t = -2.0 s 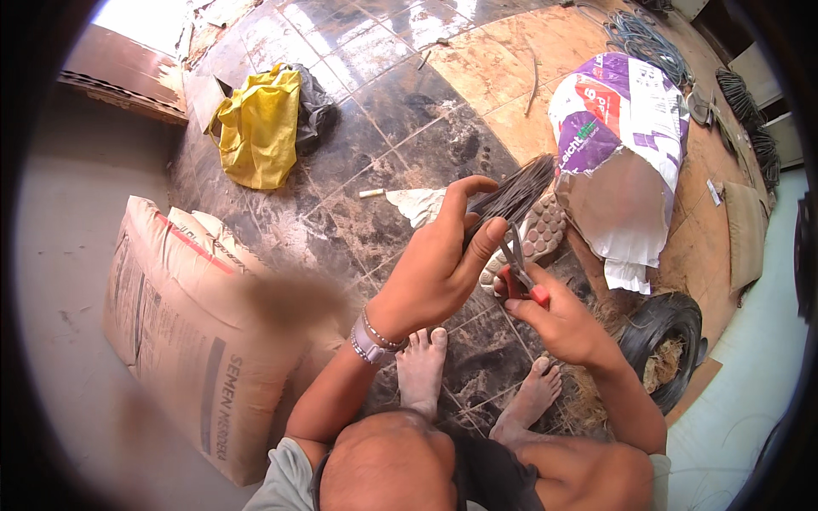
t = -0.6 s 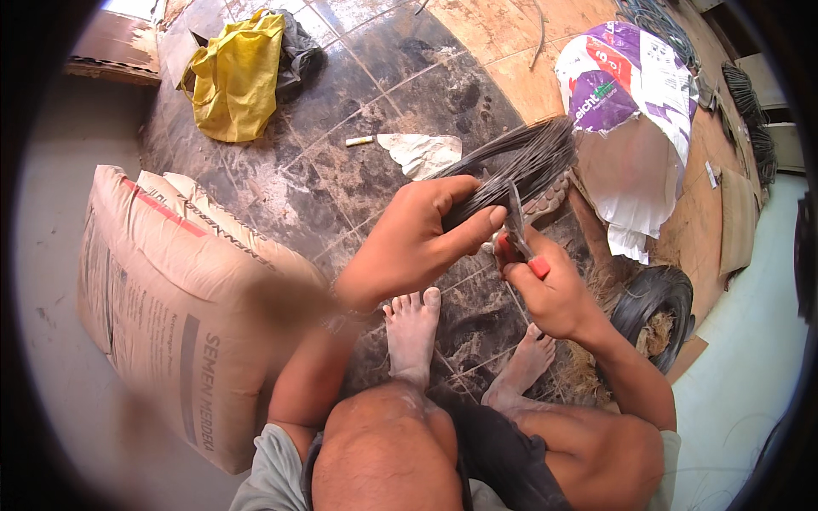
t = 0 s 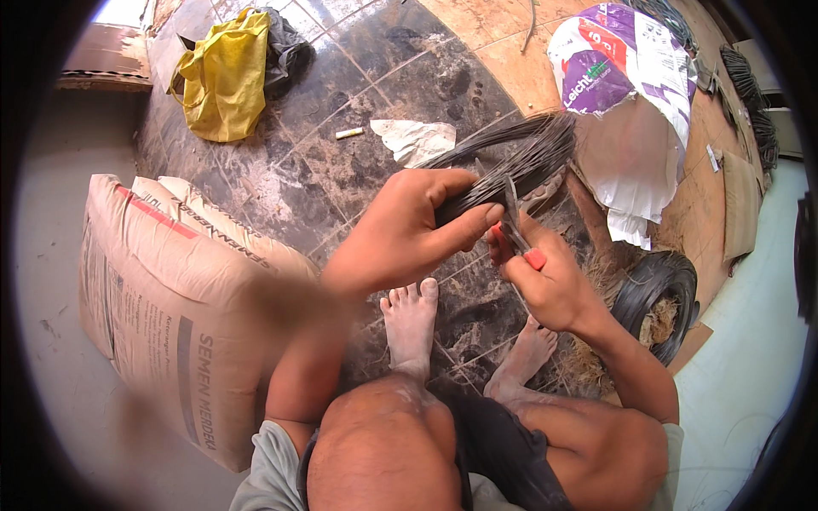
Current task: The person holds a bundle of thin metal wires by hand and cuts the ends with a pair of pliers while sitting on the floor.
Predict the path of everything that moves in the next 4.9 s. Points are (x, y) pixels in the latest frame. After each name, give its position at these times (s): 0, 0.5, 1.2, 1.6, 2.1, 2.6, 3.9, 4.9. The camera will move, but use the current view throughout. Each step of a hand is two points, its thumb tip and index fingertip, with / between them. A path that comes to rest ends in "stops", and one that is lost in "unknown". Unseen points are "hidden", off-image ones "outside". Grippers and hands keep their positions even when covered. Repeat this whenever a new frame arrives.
bundle of thin dark metal wires: (509, 166) (516, 171) (509, 165) (513, 171) (516, 179) (520, 185) (516, 190) (514, 180)
left hand: (497, 219)/(485, 218) (498, 222)/(487, 223) (498, 218)/(472, 228) (503, 218)/(476, 228) (502, 221)/(478, 233) (495, 232)/(475, 242) (490, 221)/(476, 232) (484, 205)/(472, 221)
right hand: (511, 260)/(500, 243) (509, 262)/(495, 239) (514, 252)/(497, 234) (517, 252)/(502, 234) (509, 260)/(497, 247) (509, 268)/(500, 257) (498, 264)/(487, 257) (489, 258)/(485, 253)

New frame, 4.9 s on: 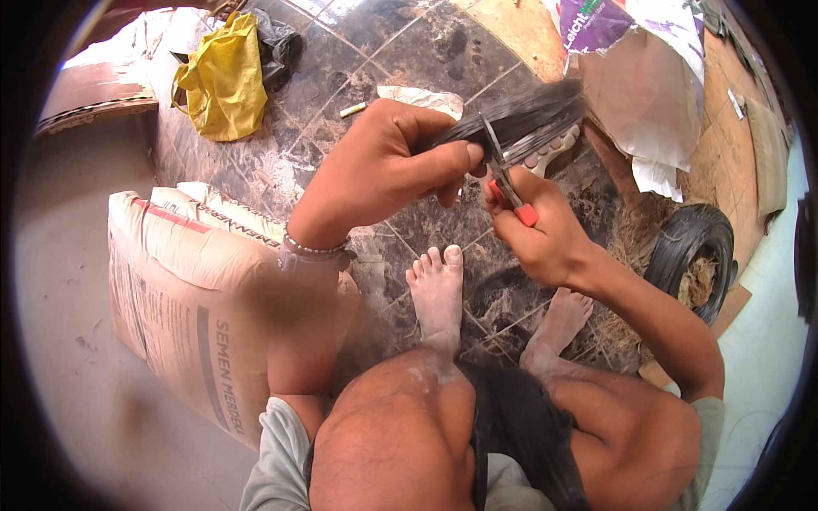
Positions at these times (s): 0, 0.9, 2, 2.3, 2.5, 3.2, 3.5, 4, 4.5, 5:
bundle of thin dark metal wires: (506, 124) (516, 138) (518, 108) (520, 112) (516, 108) (521, 110) (517, 105) (517, 111) (520, 123) (510, 112)
red-handled cutting pliers: (506, 187) (526, 201) (519, 177) (517, 179) (518, 174) (519, 178) (516, 160) (512, 167) (517, 178) (511, 178)
left hand: (476, 154)/(468, 175) (501, 178)/(489, 194) (489, 148)/(479, 187) (488, 156)/(475, 187) (488, 146)/(472, 181) (492, 144)/(471, 182) (487, 135)/(475, 172) (488, 139)/(473, 175) (498, 154)/(479, 187) (478, 132)/(474, 165)
right hand: (496, 214)/(494, 211) (527, 232)/(522, 234) (530, 227)/(503, 190) (525, 223)/(501, 199) (515, 210)/(499, 190) (509, 211)/(498, 189) (522, 207)/(501, 188) (516, 207)/(499, 182) (522, 224)/(496, 197) (503, 222)/(490, 202)

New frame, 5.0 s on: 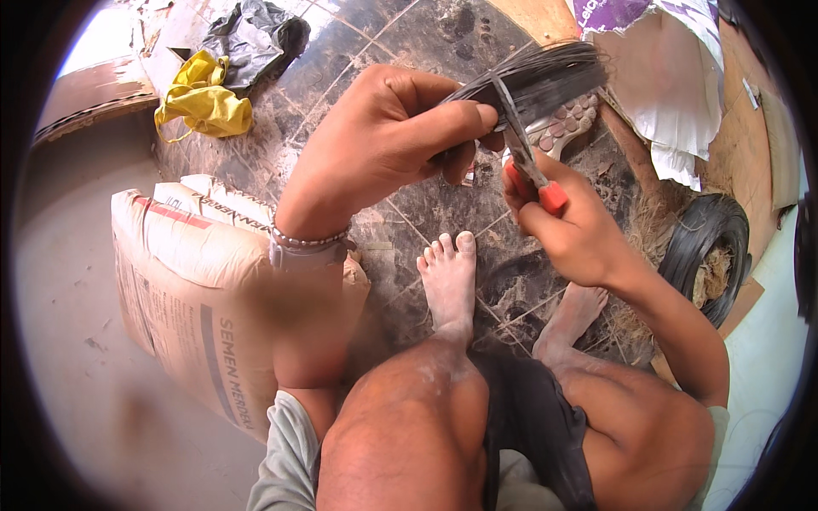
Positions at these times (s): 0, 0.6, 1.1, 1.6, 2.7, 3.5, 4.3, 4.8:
bundle of thin dark metal wires: (527, 89) (538, 107) (539, 110) (541, 110) (543, 108) (548, 123) (545, 112) (553, 110)
red-handled cutting pliers: (528, 161) (535, 166) (534, 164) (532, 163) (531, 150) (539, 175) (535, 156) (538, 157)
left hand: (492, 112)/(488, 148) (507, 126)/(497, 163) (506, 129)/(499, 160) (504, 130)/(501, 162) (504, 120)/(482, 165) (506, 120)/(489, 174) (517, 120)/(495, 172) (515, 109)/(500, 158)
right hand: (519, 208)/(505, 187) (523, 210)/(507, 191) (523, 204)/(510, 188) (518, 205)/(502, 196) (538, 210)/(513, 191) (526, 220)/(507, 208) (531, 210)/(505, 188) (533, 206)/(508, 185)

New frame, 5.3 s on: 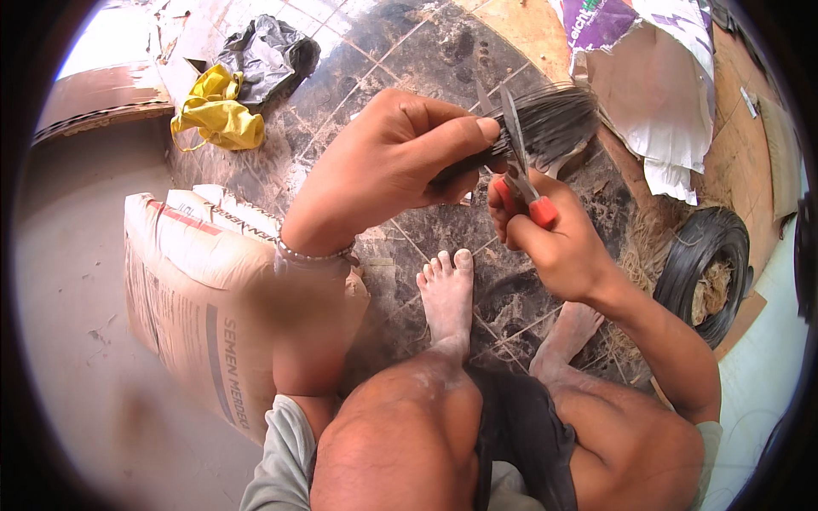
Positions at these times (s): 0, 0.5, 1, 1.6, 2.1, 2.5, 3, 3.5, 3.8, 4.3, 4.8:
bundle of thin dark metal wires: (530, 128) (526, 139) (534, 143) (548, 154) (546, 146) (541, 146) (529, 143) (526, 150) (535, 154) (539, 151) (532, 147)
red-handled cutting pliers: (523, 184) (514, 185) (512, 181) (512, 187) (511, 186) (515, 185) (504, 185) (504, 191) (510, 190) (512, 182) (509, 175)
left hand: (492, 118)/(480, 171) (489, 139)/(483, 186) (493, 151)/(486, 198) (502, 158)/(490, 205) (491, 147)/(482, 194) (497, 135)/(489, 178) (484, 139)/(481, 179) (483, 146)/(479, 188) (485, 147)/(479, 191) (486, 128)/(487, 169) (489, 135)/(490, 172)
right hand: (506, 214)/(491, 203) (507, 220)/(495, 210) (510, 229)/(499, 230) (503, 231)/(493, 225) (509, 226)/(498, 225) (500, 221)/(490, 211) (493, 223)/(479, 211) (495, 228)/(482, 213) (498, 227)/(479, 208) (497, 223)/(482, 214) (500, 214)/(490, 205)

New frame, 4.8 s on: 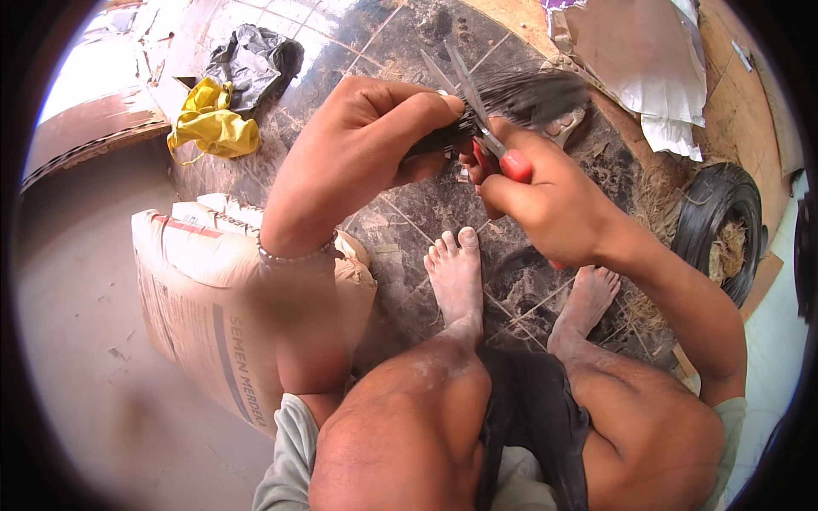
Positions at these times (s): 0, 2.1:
bundle of thin dark metal wires: (505, 105) (487, 84)
red-handled cutting pliers: (491, 141) (613, 290)
left hand: (456, 99)/(466, 137) (446, 159)/(409, 114)
right hand: (484, 180)/(477, 174) (609, 304)/(605, 269)

